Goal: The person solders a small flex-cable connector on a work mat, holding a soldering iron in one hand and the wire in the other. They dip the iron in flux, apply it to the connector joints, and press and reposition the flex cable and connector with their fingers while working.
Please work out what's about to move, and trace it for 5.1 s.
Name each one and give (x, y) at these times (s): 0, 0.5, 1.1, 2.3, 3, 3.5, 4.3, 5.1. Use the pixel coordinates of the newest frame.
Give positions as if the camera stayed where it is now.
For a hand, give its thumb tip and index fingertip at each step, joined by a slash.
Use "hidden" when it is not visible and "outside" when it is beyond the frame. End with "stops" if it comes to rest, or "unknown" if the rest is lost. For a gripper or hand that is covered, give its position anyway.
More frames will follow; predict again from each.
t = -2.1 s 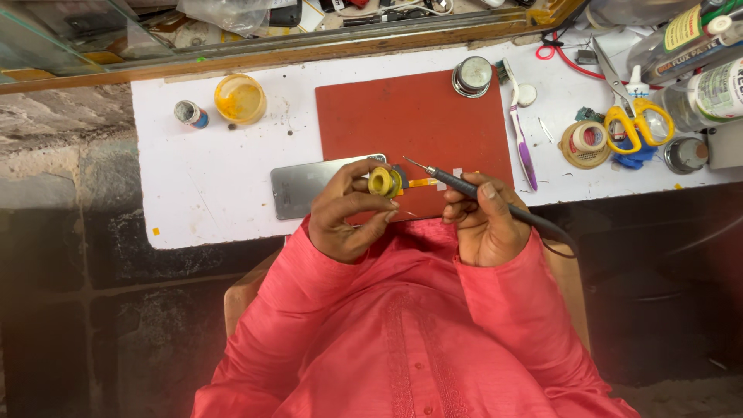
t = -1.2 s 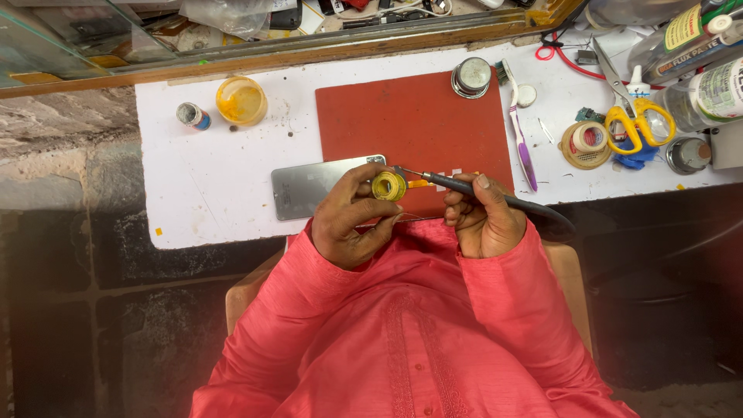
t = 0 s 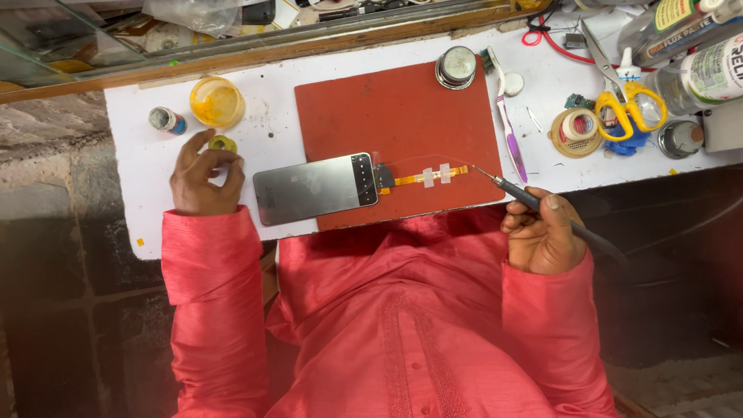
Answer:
soldering iron: (536, 204) (520, 241) (488, 243) (472, 240) (475, 239) (478, 238) (478, 239) (469, 241)
left hand: (238, 163)/(232, 156) (410, 192)/(410, 189) (416, 192)/(417, 189) stops
right hand: (555, 201)/(534, 192) (522, 238)/(518, 225) (480, 234)/(483, 222) (459, 229)/(464, 219) unknown

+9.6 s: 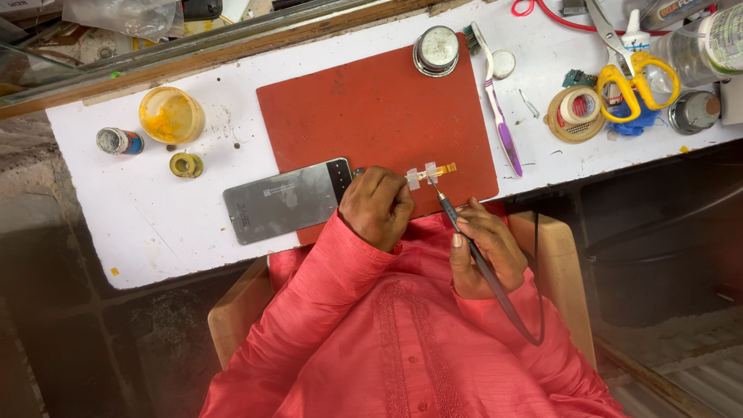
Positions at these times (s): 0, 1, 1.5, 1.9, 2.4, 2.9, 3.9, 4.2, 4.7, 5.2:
soldering iron: (468, 240) (461, 242) (461, 242) (461, 242) (473, 242) (477, 244) (509, 154) (496, 126) stops
left hand: (402, 191)/(403, 188) (402, 188)/(402, 187) (403, 187)/(403, 186) (403, 188)/(403, 187) (403, 188)/(402, 187) (404, 184)/(404, 179) stops
right hand: (456, 233)/(460, 219) (449, 229)/(452, 220) (449, 229)/(452, 220) (449, 229)/(453, 219) (460, 235)/(465, 222) (466, 237)/(470, 222) (526, 158)/(516, 153) (500, 135)/(477, 132) (543, 114)/(559, 103) (521, 103)/(544, 87)

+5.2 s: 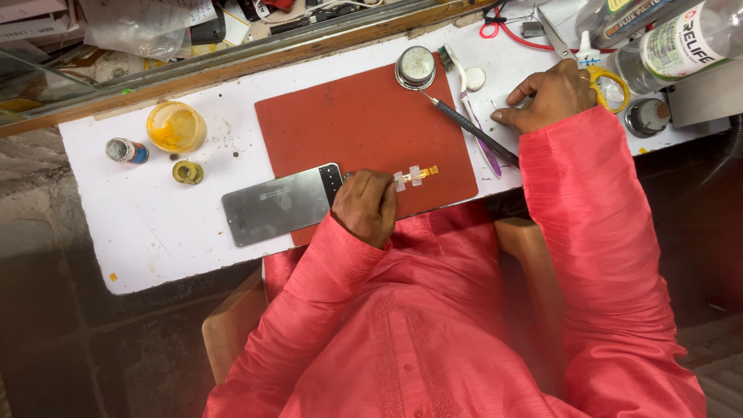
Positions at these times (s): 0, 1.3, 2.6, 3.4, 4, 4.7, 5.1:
yellow-handled scissors: (594, 77) (588, 82) (575, 44) stops
small white tape roll: (543, 112) (543, 112) (543, 112) (527, 117) (604, 68) (617, 16) (546, 52)
brown tape roll with red label: (539, 120) (539, 120) (539, 120) (521, 114) (596, 57) (602, 10) (544, 44)
right hand: (497, 118)/(516, 104) (560, 148)/(594, 116) (540, 133)/(529, 105) (505, 146)/(527, 128) (573, 90)/(598, 85) (597, 33)/(616, 20) (528, 78)/(550, 59)

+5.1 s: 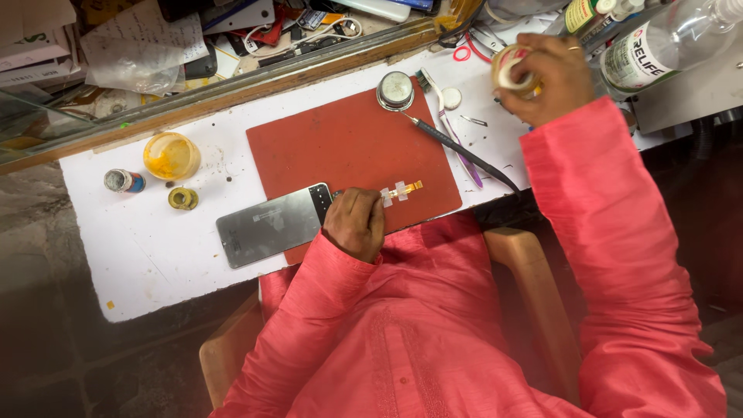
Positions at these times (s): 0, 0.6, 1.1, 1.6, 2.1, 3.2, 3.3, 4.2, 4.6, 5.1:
yellow-handled scissors: (531, 65) (531, 65) (531, 65) (531, 65) (531, 65) (538, 67) (529, 63) (489, 79) stops
small white tape roll: (514, 72) hidden hidden (492, 62) stops
brown tape roll with red label: (511, 65) (511, 75) (511, 75) (511, 75) (511, 75) (511, 75) (507, 71) (497, 42) stops
round metal tin: (396, 91) (392, 94) (370, 69) (273, 138) stops
white glue tube with blue wrap: (554, 106) (554, 106) (554, 106) (554, 106) (554, 106) (554, 106) (554, 106) (554, 106) (554, 106) (557, 86)
right hand: (502, 96)/(520, 78) (409, 101)/(368, 92) (387, 52)/(353, 39) (272, 141)/(250, 123) (337, 256)/(303, 229) (512, 116)/(527, 58) (504, 104)/(518, 50) (560, 128)/(563, 117) (541, 154)/(566, 132) (525, 119)/(545, 100)

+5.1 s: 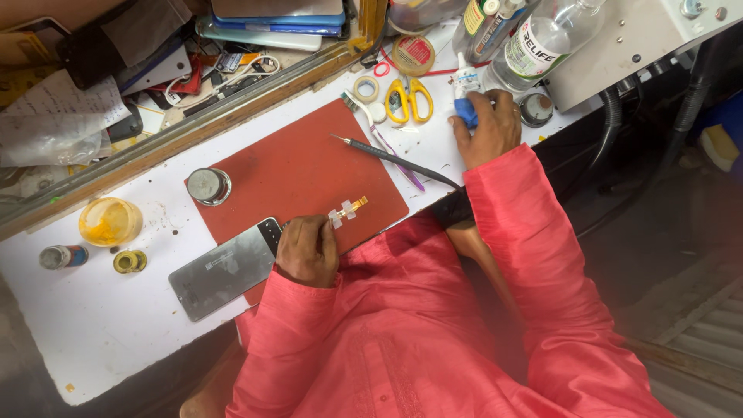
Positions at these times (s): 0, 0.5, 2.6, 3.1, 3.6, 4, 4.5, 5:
white glue tube with blue wrap: (467, 88) (488, 61) hidden hidden (459, 88) stops
razor blade: hidden hidden hidden hidden hidden (408, 265) (421, 81) (462, 37)
right hand: (458, 119)/(470, 99) (498, 88)/(509, 75) unknown

